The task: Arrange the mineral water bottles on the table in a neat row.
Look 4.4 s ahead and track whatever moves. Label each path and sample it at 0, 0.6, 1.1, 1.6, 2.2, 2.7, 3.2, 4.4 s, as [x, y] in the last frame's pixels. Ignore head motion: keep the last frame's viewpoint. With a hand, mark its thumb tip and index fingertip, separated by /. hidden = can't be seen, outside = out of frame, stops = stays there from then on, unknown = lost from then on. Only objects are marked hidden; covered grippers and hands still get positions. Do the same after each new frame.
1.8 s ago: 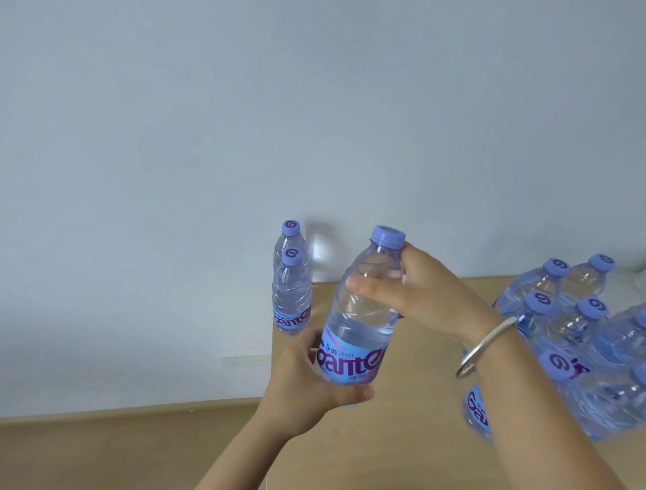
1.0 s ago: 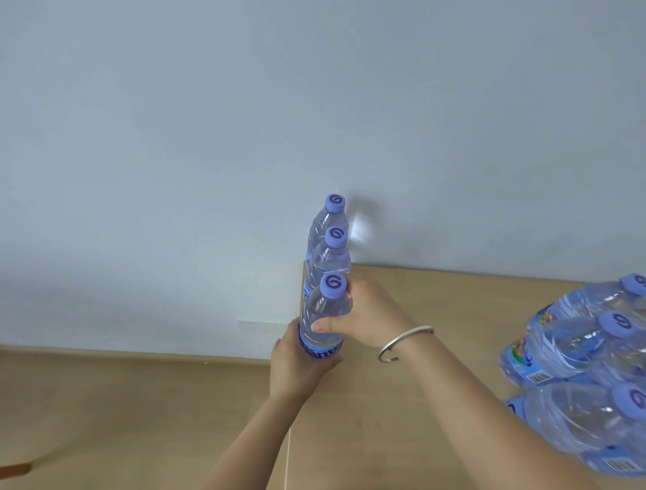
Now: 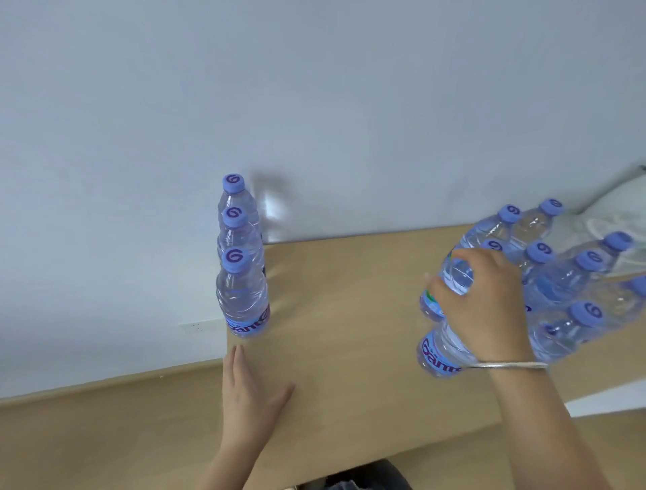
clear water bottle with purple cap: [451, 338] [450, 330] [380, 284] [305, 359] [245, 350] [248, 340] [244, 344] [244, 344]
clear water bottle with purple cap: [459, 275] [459, 275] [459, 275] [459, 275] [459, 275] [459, 275] [459, 275] [438, 253]
left hand: [292, 383]/[237, 343] [387, 376]/[356, 331] [398, 392]/[371, 348] [336, 446]/[307, 395] [271, 395]/[252, 364] [267, 381]/[245, 344] [273, 393]/[237, 365] [431, 311]/[401, 257]
right hand: [427, 277]/[451, 256] [451, 289]/[458, 306] [402, 226]/[389, 233] [286, 349]/[289, 312] [223, 372]/[221, 318] [230, 363]/[229, 306] [277, 334]/[290, 283] [444, 221]/[452, 215]

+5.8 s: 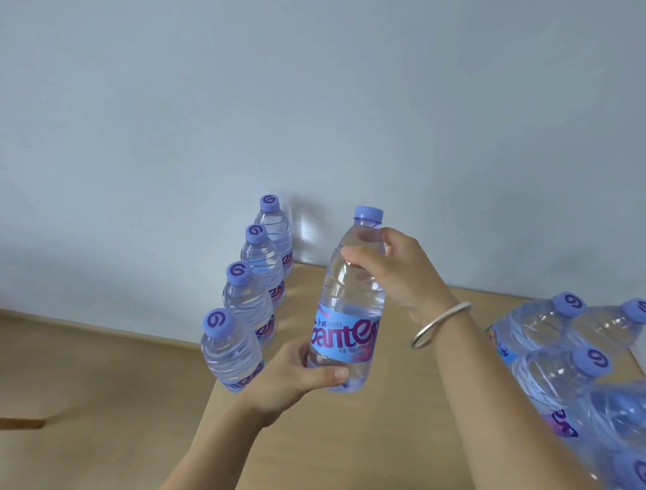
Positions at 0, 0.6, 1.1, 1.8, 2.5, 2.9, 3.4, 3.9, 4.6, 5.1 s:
clear water bottle with purple cap: [351, 301] [309, 253] [309, 240] [308, 238] stops
clear water bottle with purple cap: [533, 325] [533, 325] [533, 325] [533, 325] [533, 325] [510, 321] [415, 320] [416, 297] [349, 298] [305, 283]
left hand: [352, 377]/[356, 348] [337, 314]/[318, 291] [339, 294]/[317, 283] [330, 286]/[311, 278] [376, 358]/[361, 327] [384, 386]/[375, 347] [372, 322]/[408, 361] [370, 339]/[376, 328] [346, 363]/[344, 334] [318, 347]/[305, 325]
right hand: [341, 250]/[347, 242] [305, 254]/[305, 227] [310, 238]/[312, 218] [310, 232]/[312, 212] [538, 294]/[568, 278] [549, 297]/[548, 302] [476, 266]/[467, 234] [434, 227]/[426, 237] [329, 290]/[352, 252] [286, 285]/[312, 253]

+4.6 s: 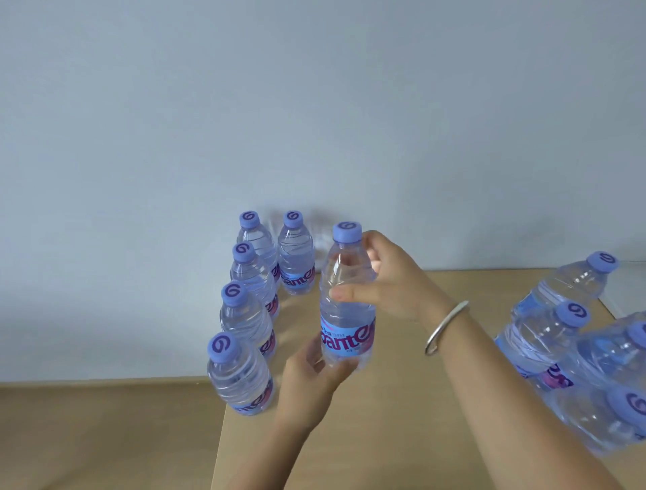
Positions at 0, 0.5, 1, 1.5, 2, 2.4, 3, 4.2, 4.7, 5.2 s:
clear water bottle with purple cap: [347, 298] [300, 292] [294, 281] [297, 276] stops
clear water bottle with purple cap: [540, 336] [540, 336] [540, 336] [540, 336] [527, 345] [501, 324] [416, 282] [313, 336] [291, 334] [292, 322]
left hand: [355, 361]/[347, 334] [322, 352]/[305, 333] [314, 335]/[307, 322] [354, 355]/[331, 339] [412, 380]/[387, 339] [433, 385]/[395, 324] [419, 374]/[407, 345] [330, 405]/[311, 369] [329, 400]/[294, 365] [325, 388]/[298, 367]
right hand: [329, 293]/[343, 253] [282, 298]/[301, 262] [282, 291]/[298, 255] [362, 296]/[376, 269] [546, 315]/[563, 302] [525, 277]/[549, 291] [433, 250]/[433, 230] [304, 336]/[312, 299] [283, 339]/[286, 300] [295, 327]/[288, 288]

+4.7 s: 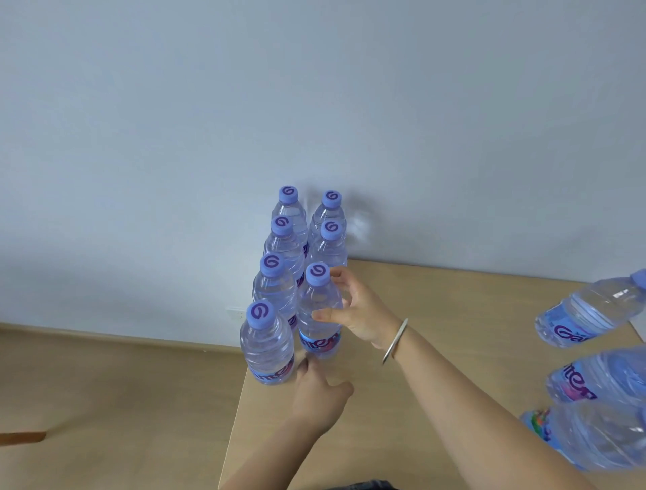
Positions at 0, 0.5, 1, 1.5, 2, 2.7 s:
clear water bottle with purple cap: [319, 311] [321, 300] stops
clear water bottle with purple cap: [591, 434] [591, 434] [591, 434] [612, 438] [600, 396] [416, 317]
left hand: [347, 380]/[315, 342] [343, 369]/[318, 346] [434, 407]/[400, 353] [503, 470]/[479, 400] [470, 426]/[451, 358] [409, 389]/[368, 340]
right hand: [313, 315]/[318, 278] [324, 306]/[321, 267] [463, 338]/[472, 324] [578, 407]/[624, 415] [587, 397]/[596, 360] [406, 314]/[427, 284]

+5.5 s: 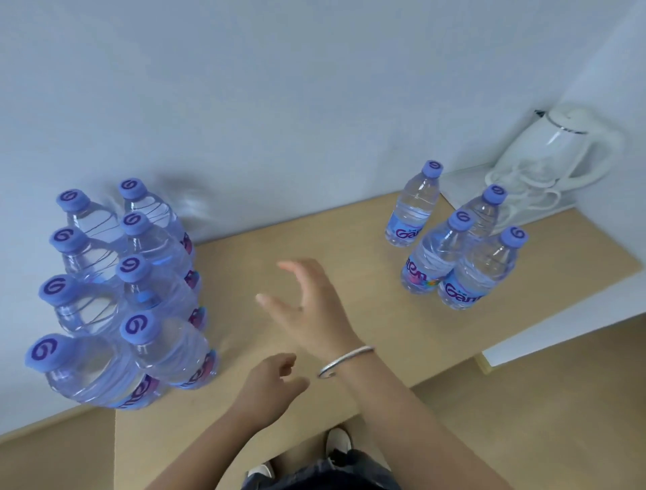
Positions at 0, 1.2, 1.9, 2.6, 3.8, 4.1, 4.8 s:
clear water bottle with purple cap: [436, 254] [327, 233] [256, 236] [203, 210] [201, 215] [199, 209] [199, 209]
left hand: [257, 391]/[252, 364] [310, 321]/[309, 277] [269, 316]/[257, 281] [271, 289]/[234, 283] [264, 298]/[234, 285] [287, 288]/[258, 271] [315, 285]/[284, 261]
right hand: [259, 296]/[279, 260] [326, 198]/[328, 164] [231, 198]/[250, 175] [185, 212]/[199, 182] [187, 224]/[202, 185] [366, 167]/[387, 146] [392, 196]/[411, 196]

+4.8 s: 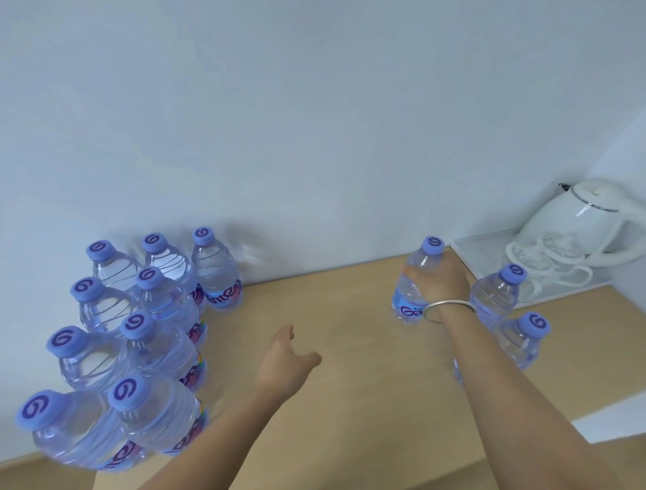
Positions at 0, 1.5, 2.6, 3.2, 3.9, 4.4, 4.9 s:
clear water bottle with purple cap: [418, 280] [261, 294] [213, 307] [215, 300] [220, 301] stops
left hand: [317, 353]/[290, 321] [273, 389]/[288, 349] [256, 395]/[233, 385] [268, 385]/[251, 382] [318, 372]/[290, 348] [401, 370]/[372, 334] [382, 370]/[353, 333]
right hand: [404, 265]/[424, 265] [243, 250]/[251, 230] [200, 320]/[206, 282] [211, 308]/[206, 277] [305, 267]/[319, 231] [497, 283]/[510, 276] [493, 273]/[515, 285]

